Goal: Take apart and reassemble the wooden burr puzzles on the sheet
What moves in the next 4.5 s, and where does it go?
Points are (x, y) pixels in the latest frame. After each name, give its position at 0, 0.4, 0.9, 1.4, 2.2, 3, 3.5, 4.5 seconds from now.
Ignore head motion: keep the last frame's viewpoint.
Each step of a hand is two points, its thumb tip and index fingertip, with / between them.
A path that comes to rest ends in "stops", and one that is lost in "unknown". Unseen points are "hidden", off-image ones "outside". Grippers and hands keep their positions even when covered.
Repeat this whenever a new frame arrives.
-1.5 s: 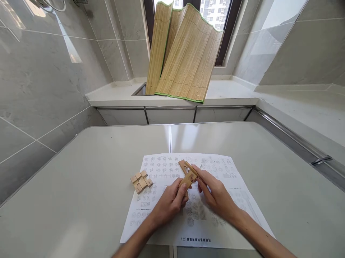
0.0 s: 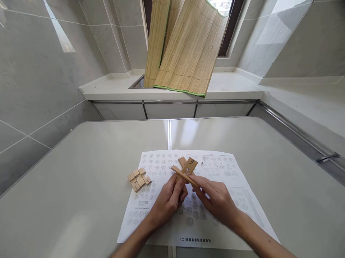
flat C-notched wooden piece marked 3: (188, 168) (181, 165) (176, 163) (175, 162) (176, 163) (186, 169) (193, 178) (205, 170)
flat wooden piece with closed slot: (185, 176) (179, 171) (176, 169) (175, 168) (176, 169) (184, 176) (191, 186) (201, 170)
flat C-notched wooden piece: (183, 163) (183, 163) (183, 163) (183, 163) (198, 183) (201, 177) (197, 190) (202, 166)
left hand: (185, 179)/(186, 189) (181, 173)/(185, 180) (178, 173)/(182, 177) (178, 173)/(181, 178) (180, 174)/(184, 177) (189, 183)/(191, 186) (194, 196)/(196, 208) (198, 196)/(202, 202)
right hand: (197, 187)/(188, 177) (191, 182)/(187, 168) (194, 182)/(187, 172) (194, 192)/(185, 174) (192, 194)/(192, 167) (207, 181)/(190, 166) (198, 196)/(185, 174) (211, 170)/(200, 161)

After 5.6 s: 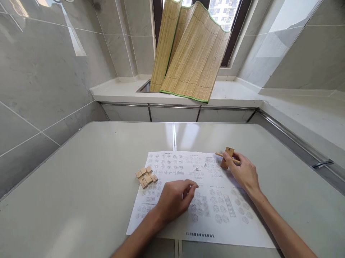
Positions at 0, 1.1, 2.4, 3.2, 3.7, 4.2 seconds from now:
flat C-notched wooden piece: (227, 160) (220, 154) stops
notched square wooden bar: (141, 179) (169, 178) (185, 174) (192, 183) (178, 169) (179, 169)
notched square wooden bar: (151, 174) (176, 175) (195, 182) (191, 179) (177, 165) (178, 165)
notched square wooden bar marked 2: (146, 176) (176, 177) (191, 170) stops
left hand: (194, 187)/(197, 189) (181, 185)/(175, 165) (192, 186)/(187, 167) (203, 200)/(194, 173) (189, 177)/(178, 160) (189, 178)/(179, 160)
right hand: (225, 154)/(228, 155) (203, 179)/(198, 178) (202, 178)/(194, 175) (196, 179)/(196, 179) (198, 178)/(197, 175) (193, 187)/(189, 181)

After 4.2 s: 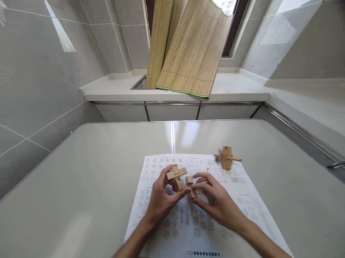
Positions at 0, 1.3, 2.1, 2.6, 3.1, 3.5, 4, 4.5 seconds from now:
notched square wooden bar: (178, 178) (195, 204) (193, 200) (195, 199) (208, 170) (210, 164) (214, 158) (214, 158)
notched square wooden bar: (177, 173) (194, 195) (193, 191) (191, 197) (207, 169) (209, 163) (213, 156) (213, 156)
notched square wooden bar marked 2: (191, 187) (199, 202) (196, 198) (199, 201) (210, 175) (212, 167) (216, 160) (215, 160)
left hand: (190, 189)/(178, 166) (206, 229)/(199, 187) (206, 224)/(198, 186) (204, 218)/(200, 186) (191, 186)/(188, 175) (190, 184)/(189, 177) (189, 184)/(188, 179) (189, 184)/(189, 184)
right hand: (194, 198)/(190, 191) (205, 206)/(198, 187) (200, 195)/(195, 194) (200, 190)/(202, 209) (209, 172)/(208, 183) (213, 164)/(211, 170) (215, 165)/(212, 162) (212, 168)/(215, 171)

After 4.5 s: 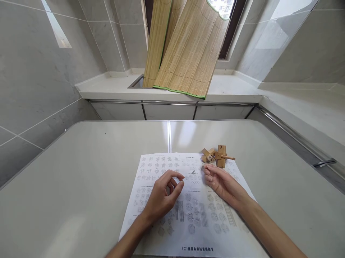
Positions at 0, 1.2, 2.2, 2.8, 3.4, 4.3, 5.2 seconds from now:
flat C-notched wooden piece marked 3: (222, 156) (222, 156) (206, 164) (190, 194) (188, 187) stops
flat wooden piece with closed slot: (224, 157) (224, 157) (205, 168) (189, 200) (187, 193) stops
flat C-notched wooden piece: (218, 156) (218, 156) (204, 167) (183, 198) (180, 190) stops
left hand: (184, 182)/(184, 182) (184, 182)/(185, 184) (189, 191)/(184, 175) (200, 236)/(195, 180) (195, 213)/(187, 174) stops
right hand: (207, 166)/(209, 169) (234, 154)/(239, 170) (213, 174)/(221, 196) (197, 193)/(204, 215) (193, 184)/(191, 187) stops

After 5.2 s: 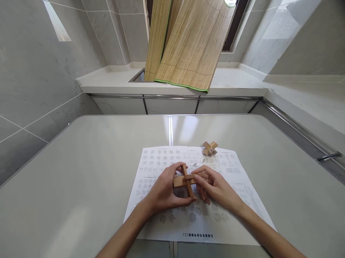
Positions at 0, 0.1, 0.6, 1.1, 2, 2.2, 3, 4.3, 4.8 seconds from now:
flat C-notched wooden piece marked 3: (189, 178) (188, 178) (189, 178) (189, 179) (188, 178) (187, 180) (182, 171) (181, 173) (186, 178)
flat wooden piece with closed slot: (188, 183) (187, 183) (188, 183) (188, 183) (188, 183) (189, 184) (190, 179) (191, 181) (196, 187)
flat C-notched wooden piece: (182, 181) (181, 181) (182, 181) (182, 182) (181, 181) (181, 182) (183, 177) (193, 185) (200, 188)
left hand: (195, 202)/(188, 168) (194, 202)/(188, 168) (195, 202)/(189, 167) (195, 203)/(189, 166) (196, 204)/(190, 168) (197, 208)/(192, 165) (183, 175)/(182, 175) (190, 178)/(185, 177) (196, 182)/(193, 181)
right hand: (194, 176)/(192, 179) (194, 175)/(193, 179) (194, 175)/(193, 179) (193, 175)/(193, 179) (193, 176)/(193, 180) (192, 178)/(192, 181) (196, 172)/(194, 172) (186, 195)/(196, 164) (191, 194)/(193, 170)

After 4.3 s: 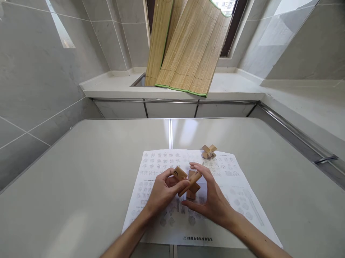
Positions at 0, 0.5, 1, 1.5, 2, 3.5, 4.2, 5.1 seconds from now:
flat C-notched wooden piece marked 3: (181, 176) (186, 181) (164, 163) (178, 182) (182, 187) (142, 166) stops
flat wooden piece with closed slot: (190, 183) (195, 190) (200, 187) (201, 181) (197, 185) (158, 160) stops
flat C-notched wooden piece: (192, 188) (199, 190) (192, 184) (193, 185) (188, 185) (150, 163) stops
notched square wooden bar: (209, 152) (209, 152) (209, 152) (209, 152) (209, 152) (208, 151) (191, 172) (196, 184)
notched square wooden bar: (208, 150) (208, 150) (208, 150) (208, 150) (208, 150) (207, 150) (190, 171) (196, 181)
notched square wooden bar marked 2: (210, 154) (210, 154) (210, 154) (210, 154) (210, 154) (209, 155) (193, 176) (193, 174)
left hand: (190, 181)/(185, 180) (195, 185)/(192, 183) (166, 159)/(165, 163) (180, 175)/(178, 167) (188, 186)/(186, 171) (185, 174)/(187, 163) (197, 179)/(194, 167) (206, 197)/(200, 172)
right hand: (186, 198)/(195, 167) (190, 197)/(193, 173) (192, 196)/(194, 171) (197, 194)/(196, 161) (195, 203)/(192, 171) (208, 160)/(207, 151) (198, 180)/(200, 174) (194, 183)/(195, 183)

